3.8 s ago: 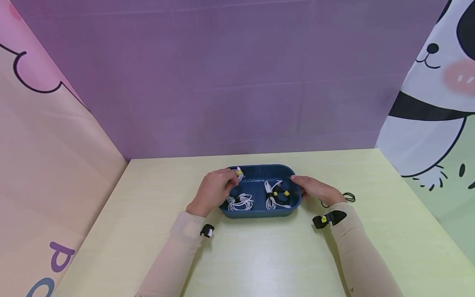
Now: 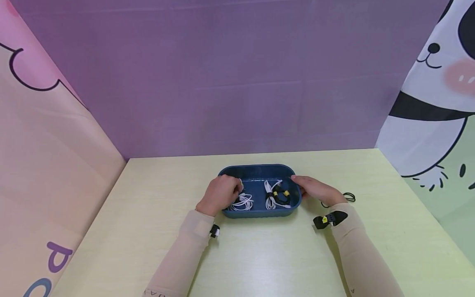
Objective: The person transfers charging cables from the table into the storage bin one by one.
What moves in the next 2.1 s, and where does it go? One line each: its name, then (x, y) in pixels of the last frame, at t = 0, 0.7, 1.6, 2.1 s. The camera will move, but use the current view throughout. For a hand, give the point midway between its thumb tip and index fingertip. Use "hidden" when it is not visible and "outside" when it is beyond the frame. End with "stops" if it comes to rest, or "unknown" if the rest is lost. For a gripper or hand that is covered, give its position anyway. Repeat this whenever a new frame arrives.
left hand: (234, 189) (225, 172) (215, 176) (215, 177)

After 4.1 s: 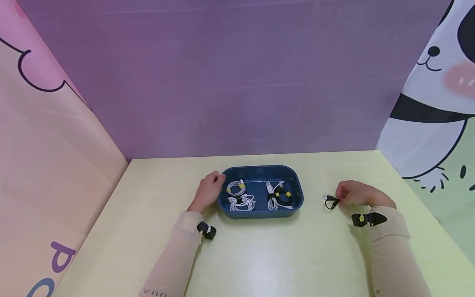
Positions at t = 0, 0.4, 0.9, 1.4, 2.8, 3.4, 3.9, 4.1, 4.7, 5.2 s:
thin black bundled cable: (339, 200) (335, 196) (335, 195) (334, 194) (334, 185) (332, 182) (330, 178) (329, 178) (326, 176) (324, 174)
right hand: (330, 201) (327, 197) (326, 197) (325, 196) (323, 186) (321, 183) (319, 180) (318, 180) (316, 179) (315, 178)

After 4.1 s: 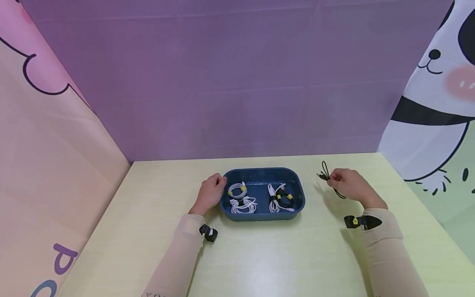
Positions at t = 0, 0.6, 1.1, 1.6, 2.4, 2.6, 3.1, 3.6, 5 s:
thin black bundled cable: (330, 180) (328, 178) (326, 176) (324, 176) (321, 175) stops
right hand: (320, 182) (317, 181) (317, 180) (316, 179) (314, 179) stops

